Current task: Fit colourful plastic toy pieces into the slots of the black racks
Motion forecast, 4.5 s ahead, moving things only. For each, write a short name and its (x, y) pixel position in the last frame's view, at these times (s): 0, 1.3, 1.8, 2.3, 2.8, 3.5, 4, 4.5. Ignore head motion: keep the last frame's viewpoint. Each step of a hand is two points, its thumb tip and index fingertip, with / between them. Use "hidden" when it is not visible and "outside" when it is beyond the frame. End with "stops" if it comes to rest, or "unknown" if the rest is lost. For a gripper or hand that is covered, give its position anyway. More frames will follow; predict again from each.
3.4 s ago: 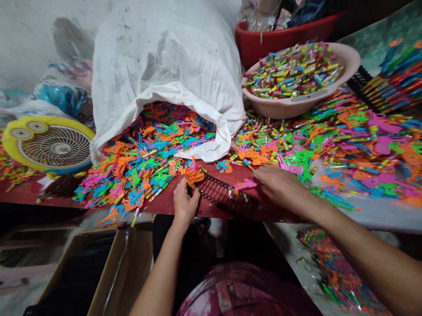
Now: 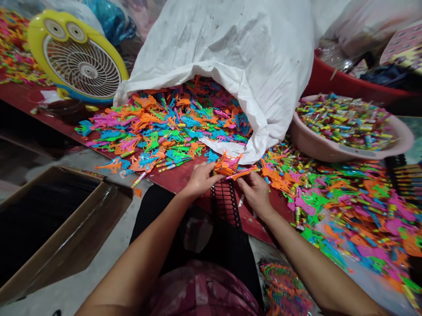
pink plastic toy gun: (239, 174) (234, 170) (228, 166) (234, 168) (234, 167) (233, 165) stops
left hand: (223, 175)/(224, 170) (229, 183)/(224, 174) (231, 176)/(226, 173) (228, 167)/(222, 169) (217, 162)/(219, 154) (226, 166)/(222, 166) (225, 165)/(219, 166) (218, 179)/(215, 171)
right hand: (239, 178)/(236, 176) (233, 176)/(231, 176) (231, 178)/(231, 176) (237, 173)/(234, 172) (238, 175)/(234, 173) (237, 174)/(233, 170) (237, 173)/(233, 170) (249, 185)/(248, 170)

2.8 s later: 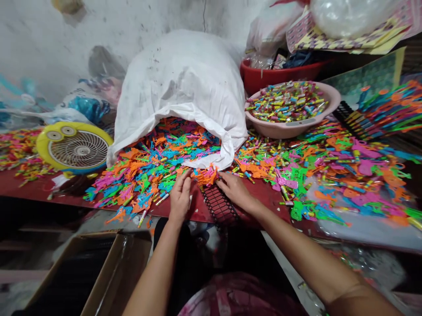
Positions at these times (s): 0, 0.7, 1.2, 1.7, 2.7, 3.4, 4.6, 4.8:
black slotted plastic rack: (217, 202) (220, 203) (220, 204) (222, 204) (231, 194) (234, 197) (240, 196) (244, 199)
pink plastic toy gun: hidden hidden hidden hidden hidden (236, 187) (221, 188) (221, 191)
left hand: (192, 179)/(194, 172) (200, 179)/(200, 179) (200, 178)/(198, 181) (205, 191)/(201, 185) (216, 207)/(210, 209) (219, 209)/(214, 211) (223, 208)/(216, 213) (223, 207)/(217, 214)
right hand: (218, 181)/(214, 180) (218, 180)/(215, 178) (218, 180)/(215, 178) (229, 185)/(224, 174) (249, 174)/(250, 173) (229, 203)/(234, 207) (227, 208)/(222, 209) (227, 207)/(222, 209)

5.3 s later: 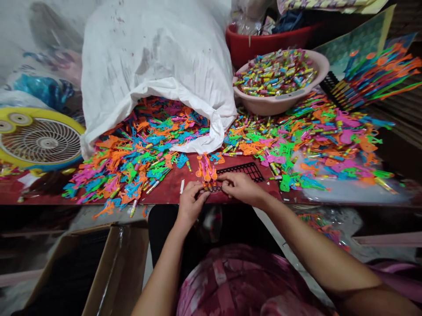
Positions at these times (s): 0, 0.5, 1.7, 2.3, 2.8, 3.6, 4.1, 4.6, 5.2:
black slotted plastic rack: (234, 175) (232, 174) (221, 177) (200, 197) (201, 190) (202, 193) (203, 194) (202, 192) (203, 195)
pink plastic toy gun: (210, 169) (210, 170) (198, 167) hidden hidden hidden hidden hidden hidden
pink plastic toy gun: hidden hidden (264, 143) (234, 150) (217, 163) (210, 167) (208, 165) (206, 164) (213, 162)
left hand: (209, 192)/(209, 190) (213, 190)/(211, 193) (201, 181)/(191, 176) (192, 177)/(192, 171) (192, 176)/(194, 171) (192, 176)/(194, 174) (192, 176)/(194, 173) (191, 175)/(192, 167) (191, 176)/(193, 169)
right hand: (224, 188)/(214, 184) (215, 186)/(218, 192) (266, 152)/(270, 156) (237, 157)/(240, 157) (217, 170)/(218, 172) (209, 173)/(209, 171) (206, 173)/(208, 173) (205, 175)/(210, 172) (209, 171)/(213, 172)

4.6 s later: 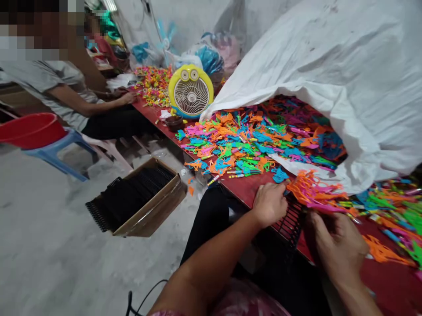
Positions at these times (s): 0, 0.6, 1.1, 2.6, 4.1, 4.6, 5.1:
black slotted plastic rack: (287, 224) (285, 228) (284, 232) (314, 226) (281, 228) (278, 228) (309, 237)
pink plastic toy gun: (324, 205) (337, 211) (315, 208) (327, 197) (298, 191) (284, 183) (299, 197)
orange plastic toy gun: (384, 252) (384, 252) (384, 252) (384, 252) (366, 236) (366, 232) (376, 239)
left hand: (286, 198)/(290, 191) (283, 199)/(290, 193) (283, 199)/(289, 196) (334, 204)/(336, 188) (289, 198)/(281, 194) (284, 191)/(274, 183) (284, 213)/(279, 208)
right hand: (313, 216)/(318, 216) (321, 215)/(321, 219) (313, 213)/(311, 219) (318, 213)/(316, 218) (371, 252)/(379, 256) (393, 263)/(389, 260) unknown

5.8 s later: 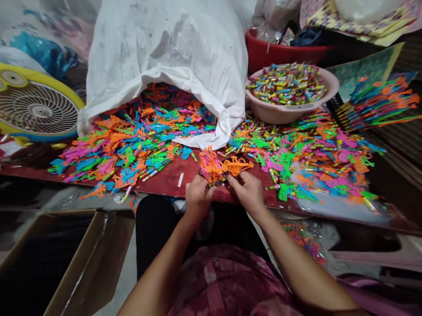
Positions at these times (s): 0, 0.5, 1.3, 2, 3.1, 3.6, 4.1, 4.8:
black slotted plastic rack: (224, 176) (230, 168) (231, 167) (229, 168) (216, 179) (209, 187) (203, 189) (203, 180)
orange plastic toy gun: (236, 165) (228, 167) (223, 162) (221, 167) (205, 158) (203, 155) hidden hidden
green plastic toy gun: hidden hidden hidden hidden (288, 154) (288, 154) (252, 151) (216, 185)
left hand: (214, 188)/(212, 186) (214, 188)/(213, 184) (214, 188)/(215, 183) (214, 187)/(214, 186) (202, 176)/(181, 164) (197, 171)/(194, 169) (197, 169)/(197, 164) (197, 168)/(198, 167)
right hand: (229, 176)/(234, 184) (224, 178)/(224, 183) (221, 179)/(219, 180) (219, 180)/(218, 181) (275, 169)/(276, 171) (278, 169)/(278, 170) (254, 164)/(251, 166) (228, 180)/(224, 183)

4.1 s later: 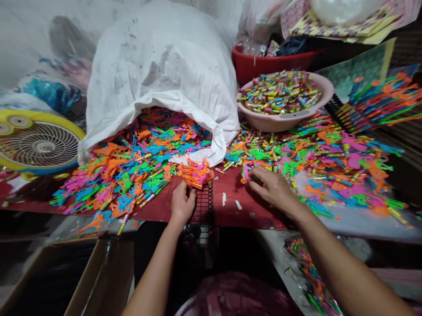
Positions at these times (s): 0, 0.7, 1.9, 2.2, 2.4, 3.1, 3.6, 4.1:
black slotted plastic rack: (202, 211) (202, 201) (203, 206) (203, 206) (203, 207) stops
green plastic toy gun: (249, 167) (214, 208) (230, 181) (230, 199) (223, 195) (225, 184) (219, 197) (226, 184)
right hand: (252, 181)/(250, 182) (226, 201)/(223, 204) (224, 191)/(235, 201) (223, 202)/(218, 199) (220, 203)/(214, 202) (216, 196)/(222, 201) (215, 200)/(209, 197) (215, 194)/(222, 201)

